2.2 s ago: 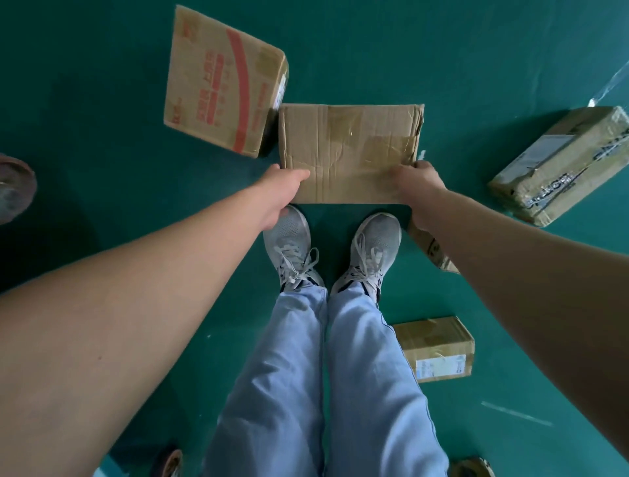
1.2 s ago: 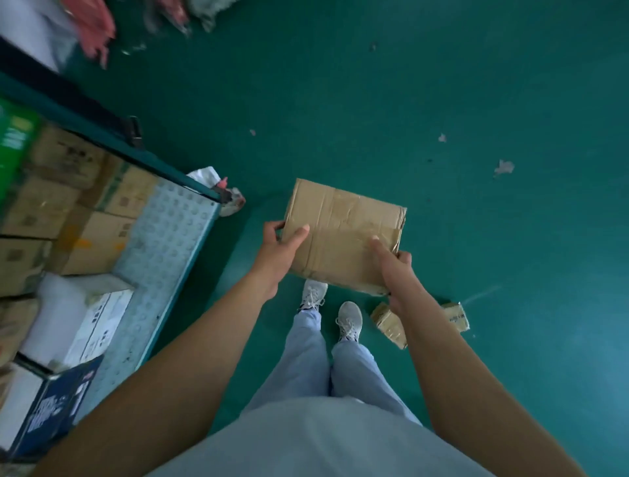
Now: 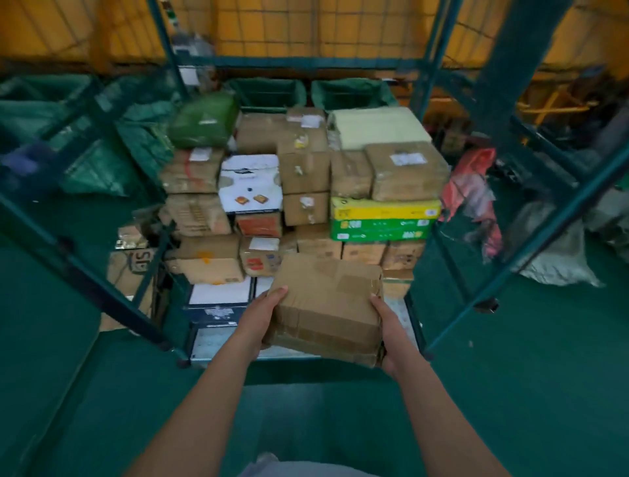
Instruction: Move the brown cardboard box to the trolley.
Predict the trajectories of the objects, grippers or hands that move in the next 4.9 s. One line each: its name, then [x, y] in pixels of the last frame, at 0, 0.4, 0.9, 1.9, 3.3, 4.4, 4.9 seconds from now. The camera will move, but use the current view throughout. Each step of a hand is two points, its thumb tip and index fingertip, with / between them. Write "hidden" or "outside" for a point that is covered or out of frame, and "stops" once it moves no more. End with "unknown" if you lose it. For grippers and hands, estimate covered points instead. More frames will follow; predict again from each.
plain brown taped cardboard box: [326, 307] [226, 247] [198, 173] [245, 69] [250, 81] [243, 82] hidden
left hand: [285, 289]/[286, 298] [202, 251]/[206, 254] [178, 202]/[177, 210] [240, 96]/[235, 104] [232, 114]/[233, 98] [166, 221]/[161, 223] outside
right hand: [371, 294]/[358, 305] [283, 246]/[279, 256] [245, 173]/[244, 192] [272, 73]/[289, 82] [276, 99]/[283, 106] [185, 198]/[190, 210] [84, 435]/[99, 443]

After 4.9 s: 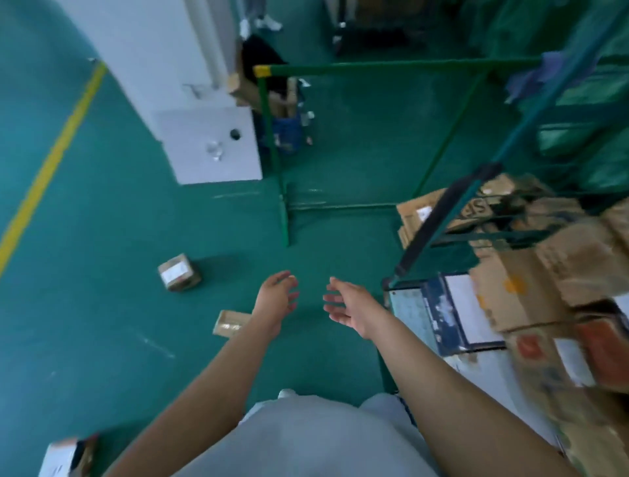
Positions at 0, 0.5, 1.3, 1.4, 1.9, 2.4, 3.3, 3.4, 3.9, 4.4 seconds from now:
long narrow cardboard box with printed tape: [232, 324] [232, 324] [232, 324] [232, 324] [232, 324] [235, 325] [227, 246] [229, 245] [275, 261] [400, 320]
left hand: [293, 281]/[293, 275] [170, 325]/[172, 319] [172, 295]/[174, 294] [177, 300]/[180, 301] [216, 321]/[213, 325] [222, 320]/[215, 324] [202, 240]/[196, 257] [201, 239]/[196, 256] [247, 240]/[249, 253] [370, 273]/[359, 282]
right hand: [330, 282]/[326, 293] [214, 303]/[213, 310] [208, 266]/[211, 272] [213, 272]/[214, 278] [240, 313]/[242, 316] [248, 319]/[258, 325] [256, 238]/[264, 251] [257, 239]/[268, 251] [308, 251]/[321, 274] [467, 339]/[457, 360]

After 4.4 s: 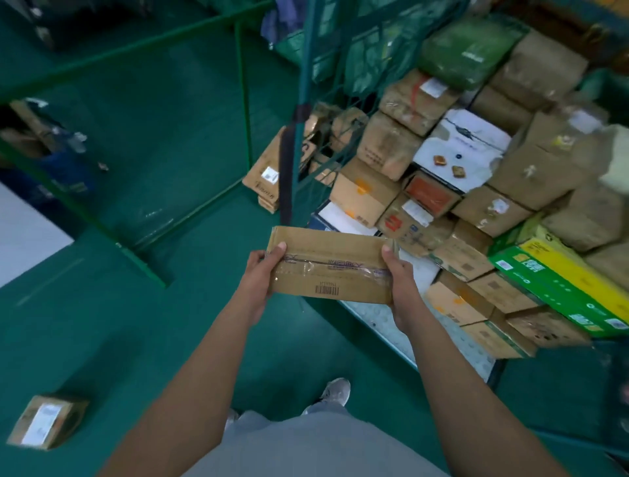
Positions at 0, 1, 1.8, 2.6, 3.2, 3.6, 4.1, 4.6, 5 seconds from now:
long narrow cardboard box with printed tape: [331, 266] [530, 241] [500, 117] [508, 99] [518, 97] [511, 102] [510, 97] [513, 111] [513, 111]
left hand: [286, 247]/[279, 261] [500, 201]/[493, 216] [473, 96]/[460, 109] [483, 92]/[463, 90] [506, 84]/[489, 86] [491, 95]/[475, 96] [483, 101]/[454, 99] [467, 156]/[445, 158] [374, 233]/[367, 239]
right hand: [382, 244]/[381, 262] [610, 248]/[562, 260] [533, 127]/[528, 150] [507, 114]/[533, 109] [515, 124]/[543, 114] [510, 126]/[538, 114] [505, 124]/[529, 117] [494, 175]/[494, 173] [408, 235]/[401, 236]

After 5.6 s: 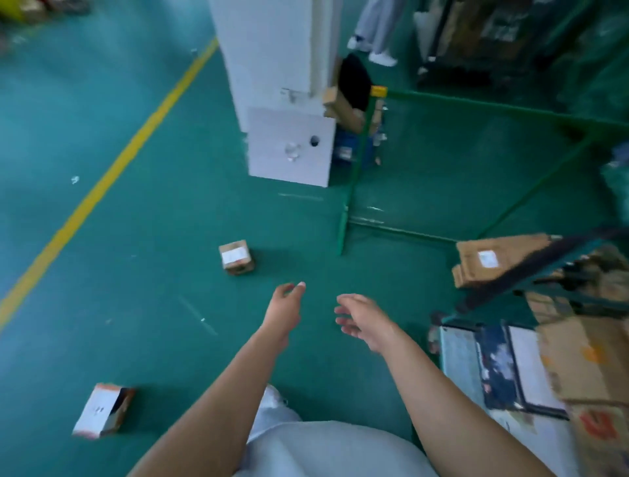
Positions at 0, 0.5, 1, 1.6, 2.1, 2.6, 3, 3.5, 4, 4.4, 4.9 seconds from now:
small cardboard box with white label and black diamond sticker: [236, 257] [236, 257] [236, 257] [236, 257] [236, 257] [239, 253] [244, 210] [266, 170] [313, 196] [401, 282] [520, 380]
left hand: [302, 283]/[297, 287] [181, 268]/[183, 273] [182, 218]/[182, 227] [200, 220]/[201, 225] [219, 255]/[218, 260] [228, 248]/[225, 256] [230, 192]/[227, 206] [251, 145]/[247, 154] [303, 171]/[305, 174] [397, 259]/[399, 251] [518, 361]/[521, 342]
right hand: [341, 299]/[338, 301] [226, 256]/[225, 260] [220, 208]/[220, 212] [236, 213]/[238, 217] [243, 250]/[245, 253] [243, 243]/[250, 247] [247, 196]/[257, 205] [268, 154]/[277, 173] [313, 182]/[321, 212] [404, 280]/[410, 309] [533, 390]/[530, 417]

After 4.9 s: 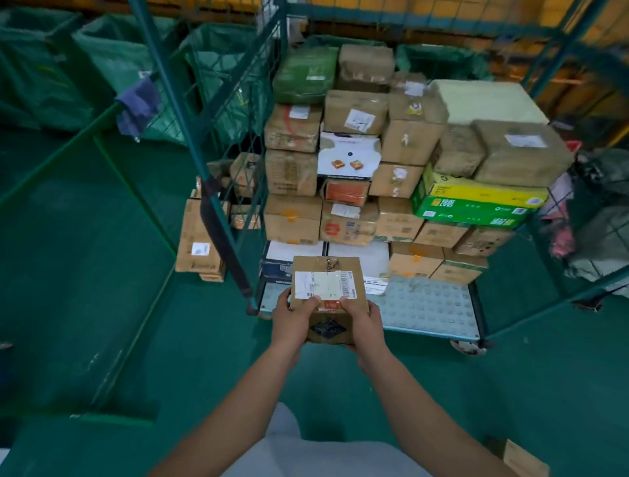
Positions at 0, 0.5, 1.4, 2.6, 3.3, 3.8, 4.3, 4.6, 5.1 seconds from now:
small cardboard box with white label and black diamond sticker: [328, 297] [352, 198] [401, 94] [411, 65] stops
left hand: [317, 300]/[301, 289] [340, 184]/[326, 183] [386, 79]/[376, 83] [405, 72]/[400, 54] [413, 84]/[410, 76] [432, 205]/[434, 203] [525, 368]/[522, 372] outside outside
right hand: [340, 298]/[354, 300] [359, 193]/[375, 204] [414, 88]/[427, 98] [423, 73]/[430, 57] [416, 100]/[422, 96] [437, 220]/[439, 223] [526, 414]/[515, 419] outside outside

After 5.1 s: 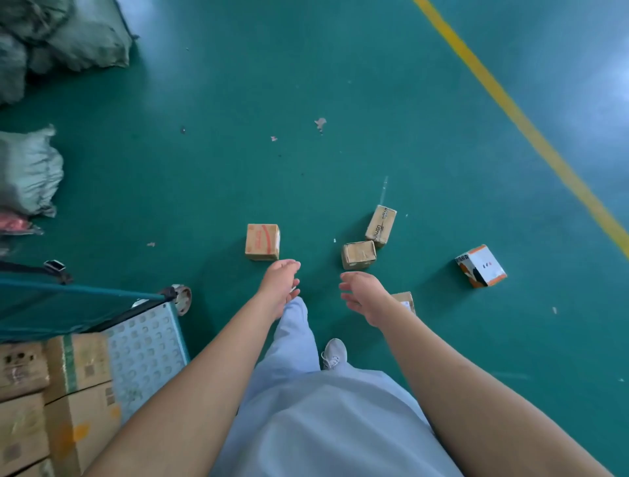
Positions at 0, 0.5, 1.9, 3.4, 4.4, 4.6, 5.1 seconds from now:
cardboard box with red curved stripe: [262, 242] [262, 242] [263, 242] [79, 284] outside outside outside
left hand: [296, 264]/[298, 264] [243, 210]/[247, 211] [267, 245]/[268, 252] [31, 309]/[53, 322] outside outside outside
right hand: [346, 279]/[340, 279] [288, 210]/[286, 217] [274, 230]/[276, 229] [36, 247]/[58, 249] outside outside outside

